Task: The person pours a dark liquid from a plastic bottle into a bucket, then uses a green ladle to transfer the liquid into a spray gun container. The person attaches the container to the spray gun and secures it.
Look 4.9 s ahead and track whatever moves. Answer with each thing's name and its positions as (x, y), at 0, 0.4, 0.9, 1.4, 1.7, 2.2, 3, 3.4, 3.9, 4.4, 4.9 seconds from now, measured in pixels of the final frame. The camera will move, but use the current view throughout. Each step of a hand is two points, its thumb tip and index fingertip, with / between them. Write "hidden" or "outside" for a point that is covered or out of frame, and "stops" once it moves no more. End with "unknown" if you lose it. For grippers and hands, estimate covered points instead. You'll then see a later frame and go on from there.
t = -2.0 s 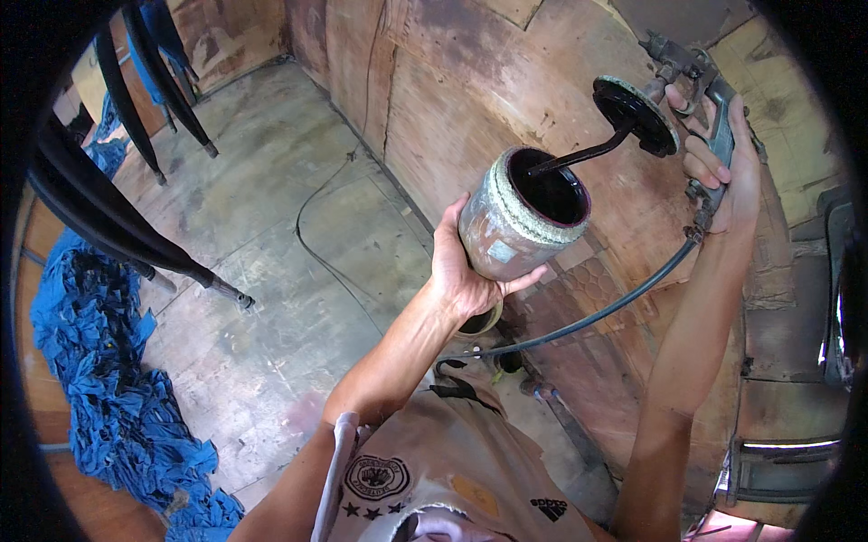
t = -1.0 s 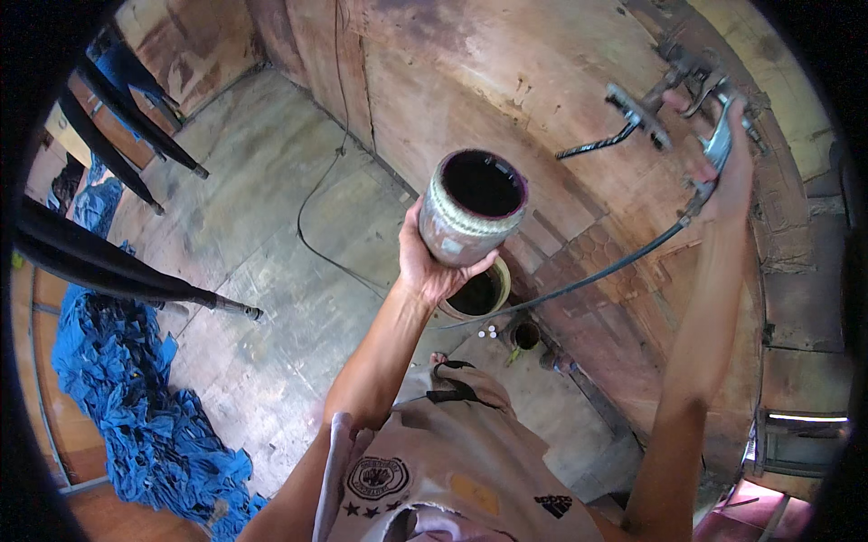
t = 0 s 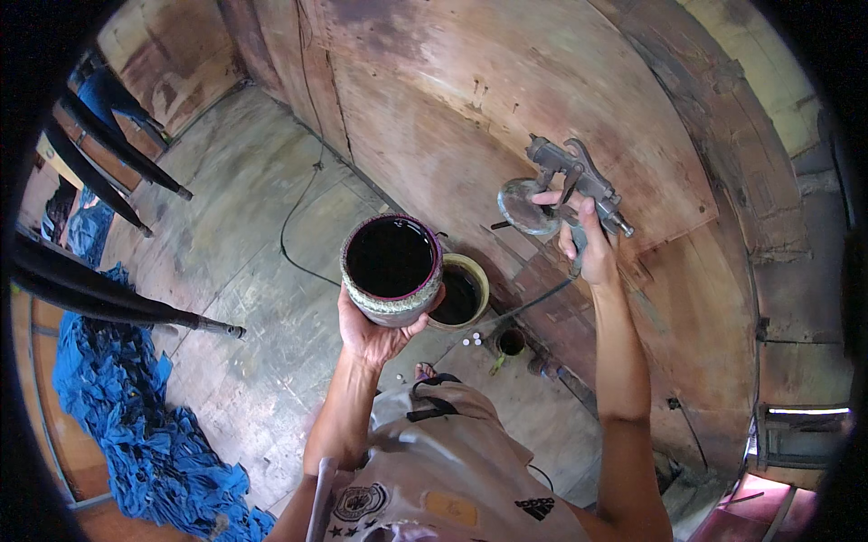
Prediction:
paint-stained metal spray gun cup: (392, 270) (390, 273) (393, 270) (415, 271) (438, 266) (467, 269) (457, 275) (444, 240) (441, 244) (442, 247) (446, 258)
metal spray gun with lid and hose: (570, 183) (567, 188) (567, 192) (588, 186) (658, 186) (556, 212) (524, 214) (544, 176) (521, 170) (515, 188) (509, 207)
left hand: (355, 266)/(411, 249) (355, 268)/(412, 252) (361, 266)/(417, 250) (372, 264)/(423, 252) (394, 257)/(442, 248) (422, 249)/(471, 251) (412, 258)/(463, 258) (394, 231)/(451, 226) (394, 236)/(450, 230) (392, 235)/(445, 231) (402, 243)/(455, 244)
right hand: (587, 195)/(556, 179) (583, 199)/(552, 192) (581, 203)/(551, 199) (612, 206)/(566, 200) (701, 235)/(618, 195) (610, 236)/(517, 241) (552, 244)/(487, 233) (510, 280)/(507, 257) (497, 281)/(499, 275) (476, 276)/(500, 249) (551, 242)/(479, 218)

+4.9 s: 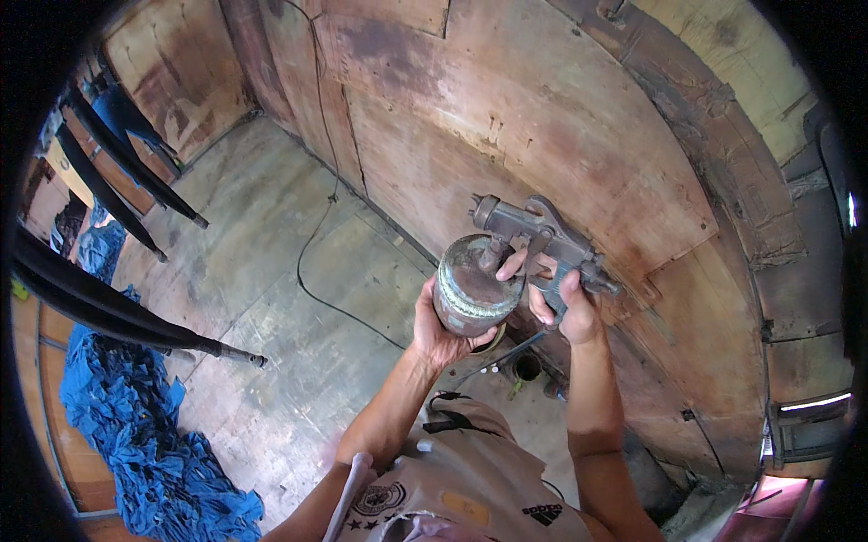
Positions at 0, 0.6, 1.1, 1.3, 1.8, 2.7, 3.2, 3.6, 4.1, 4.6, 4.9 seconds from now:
paint-stained metal spray gun cup: (475, 289) (489, 289) (497, 277) (502, 275) (503, 272) (513, 280) (505, 288) (485, 303) (452, 292) (434, 346) (433, 349)
metal spray gun with lid and hose: (541, 243) (578, 225) (650, 201) (670, 205) (679, 221) (665, 225) (587, 222) (552, 247) (520, 254) (468, 358) (467, 343)
left hand: (434, 275)/(483, 275) (450, 267)/(503, 278) (459, 263)/(511, 270) (464, 261)/(513, 267) (471, 259)/(519, 267) (478, 264)/(525, 271) (468, 270)/(513, 277) (444, 281)/(498, 282) (402, 280)/(456, 266) (387, 321)/(429, 308) (390, 329)/(428, 311)
right hand: (580, 272)/(512, 252) (625, 243)/(541, 243) (679, 234)/(634, 213) (690, 237)/(646, 216) (689, 250)/(652, 236) (682, 254)/(641, 228) (635, 242)/(558, 252) (597, 274)/(528, 224) (538, 289)/(499, 267) (465, 396)/(484, 326) (480, 380)/(496, 308)

